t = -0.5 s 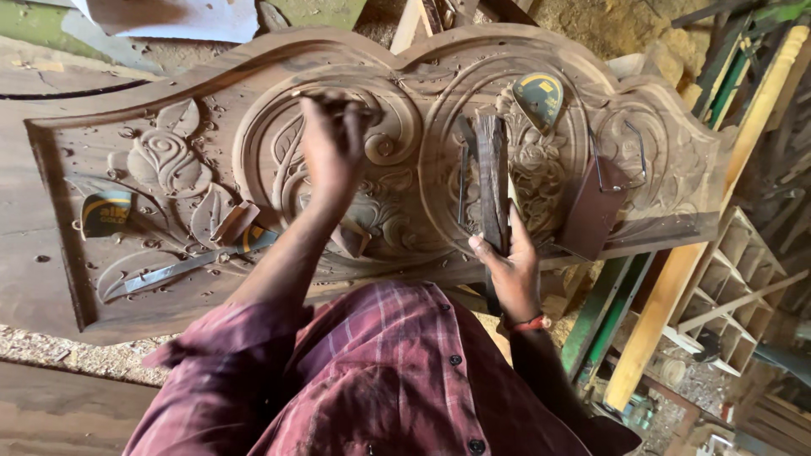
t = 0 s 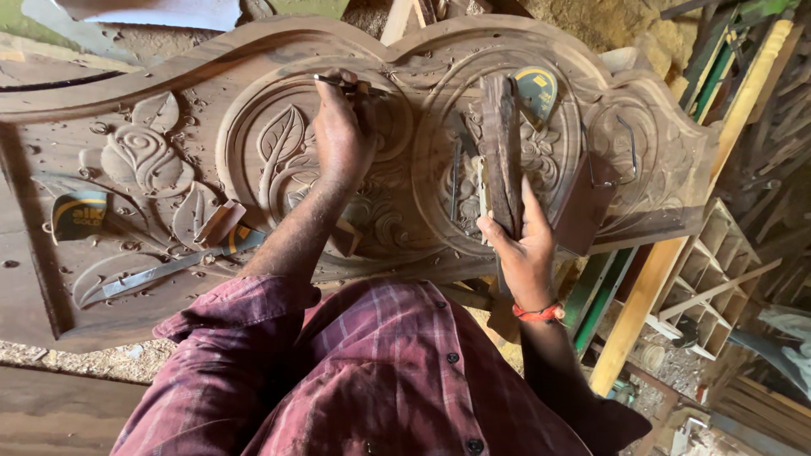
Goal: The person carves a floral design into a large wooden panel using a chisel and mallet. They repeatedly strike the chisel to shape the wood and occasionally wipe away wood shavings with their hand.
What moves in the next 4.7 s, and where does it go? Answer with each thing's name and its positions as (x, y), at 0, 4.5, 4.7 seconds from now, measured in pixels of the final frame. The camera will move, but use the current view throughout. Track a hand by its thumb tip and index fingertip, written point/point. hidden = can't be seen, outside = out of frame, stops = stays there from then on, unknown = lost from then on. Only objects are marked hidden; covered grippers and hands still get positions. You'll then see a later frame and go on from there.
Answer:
thin metal carving chisel: (352, 86) (383, 71) (377, 62)
dark wooden stick mallet: (502, 171) (413, 12) outside
left hand: (359, 100)/(344, 78) (377, 73)/(362, 43) (380, 69)/(365, 46)
right hand: (484, 218)/(518, 172) (461, 44)/outside (457, 28)/outside

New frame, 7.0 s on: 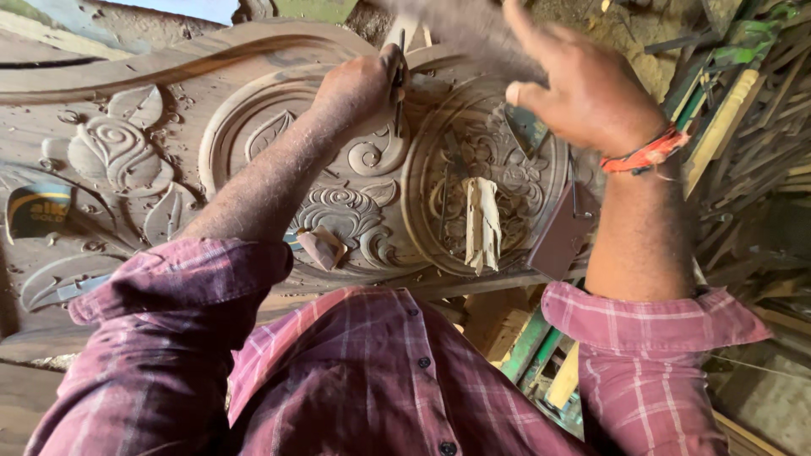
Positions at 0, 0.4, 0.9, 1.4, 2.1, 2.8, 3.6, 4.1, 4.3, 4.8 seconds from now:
thin metal carving chisel: (399, 82) (400, 82) (405, 90) (405, 90) (406, 94) (405, 101) (408, 108) (410, 113) (410, 115) (409, 120)
dark wooden stick mallet: (488, 35) (514, 34) (470, 52) (497, 48) (511, 58) (519, 71) (520, 92) (488, 110) (510, 108) (497, 126)
left hand: (395, 83)/(386, 66) (398, 84)/(387, 72) (402, 90)/(389, 73) (402, 91)/(399, 80) (404, 99)/(400, 88) (402, 103)/(405, 93) (406, 116)/(404, 100) (407, 121)/(405, 103) (407, 123)/(405, 108) (407, 128)/(405, 111)
right hand: (509, 96)/(512, 7) (508, 88)/outside (507, 100)/(527, 6) (522, 118)/(532, 32) (515, 117)/(542, 31) (511, 132)/(537, 52) (512, 146)/(542, 75) (499, 175)/(522, 111) (510, 165)/(542, 100) (500, 182)/(525, 122)

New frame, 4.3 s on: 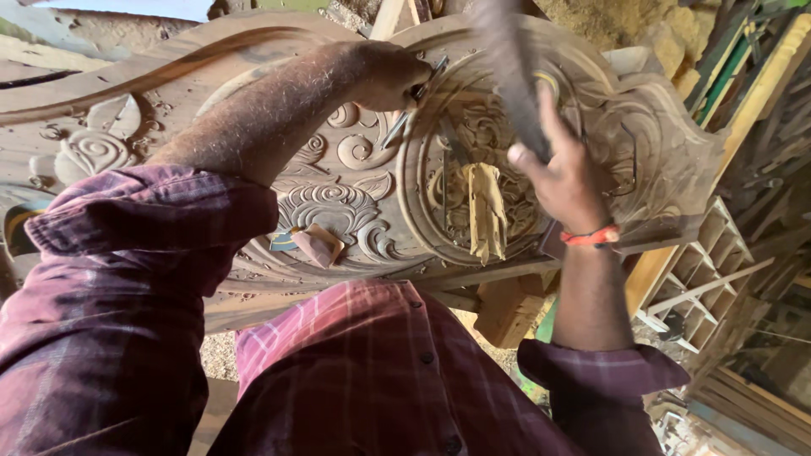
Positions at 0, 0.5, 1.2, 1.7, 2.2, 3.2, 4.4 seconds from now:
thin metal carving chisel: (416, 99) (415, 104) (421, 110) (415, 120) (419, 128) (202, 15) (337, 269)
dark wooden stick mallet: (517, 86) (505, 105) (511, 114) (504, 129) (513, 152) (479, 197) (440, 212)
left hand: (412, 107)/(410, 91) (413, 113)/(411, 95) (415, 122)/(419, 103) (414, 128)/(421, 109) (417, 135)/(422, 127) (213, 11)/(212, 0) (348, 267)/(342, 256)
right hand: (518, 147)/(551, 75) (509, 166)/(535, 99) (506, 183)/(537, 123) (499, 185)/(543, 139) (479, 205)/(523, 160) (467, 246)/(490, 209) (429, 262)/(438, 233)

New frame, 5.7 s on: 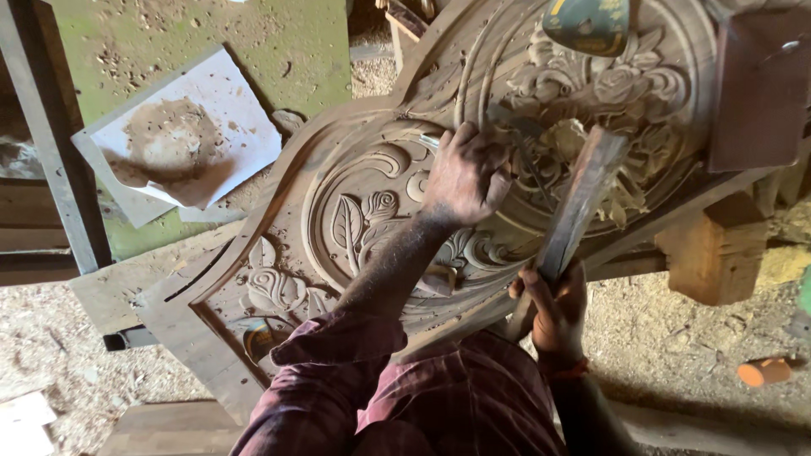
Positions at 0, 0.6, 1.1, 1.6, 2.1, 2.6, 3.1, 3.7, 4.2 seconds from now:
thin metal carving chisel: (463, 152) (459, 152) (455, 153) (453, 153) (451, 153) (443, 153) (345, 164) (304, 217) (300, 225)
dark wooden stick mallet: (570, 222) (561, 201) (532, 184) (569, 201) (543, 190) (564, 194) (592, 199) (544, 188) (251, 274)
left hand: (500, 180)/(501, 157) (497, 184)/(496, 168) (501, 178)/(502, 164) (497, 174)/(496, 161) (498, 163)/(497, 150) (496, 166)/(492, 153) (337, 151)/(350, 149) (302, 223)/(292, 228) (317, 215)/(305, 220)
right hand: (530, 273)/(543, 260) (494, 244)/(507, 232) (504, 232)/(511, 216) (519, 233)/(524, 220) (518, 230)/(517, 220) (533, 234)/(528, 226) (560, 240)/(564, 224) (500, 296)/(516, 232) (371, 300)/(308, 247)

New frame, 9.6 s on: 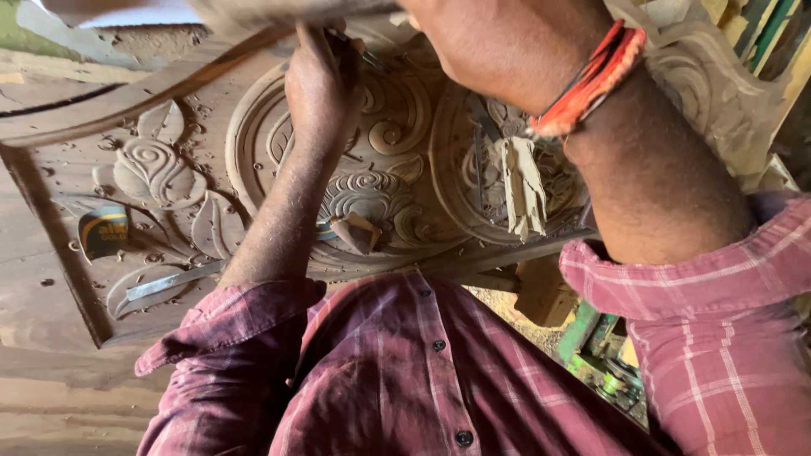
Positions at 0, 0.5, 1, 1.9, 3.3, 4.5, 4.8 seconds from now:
thin metal carving chisel: (352, 48) (355, 54) (383, 70) (347, 193) (207, 277) (229, 263) (228, 268)
dark wooden stick mallet: hidden hidden hidden (491, 214) (474, 238) stops
left hand: (352, 43)/(329, 35) (352, 48)/(326, 34) (357, 51)/(337, 30) (354, 202)/(354, 174) (246, 292)/(226, 277) (342, 199)/(315, 165) (343, 201)/(316, 167)

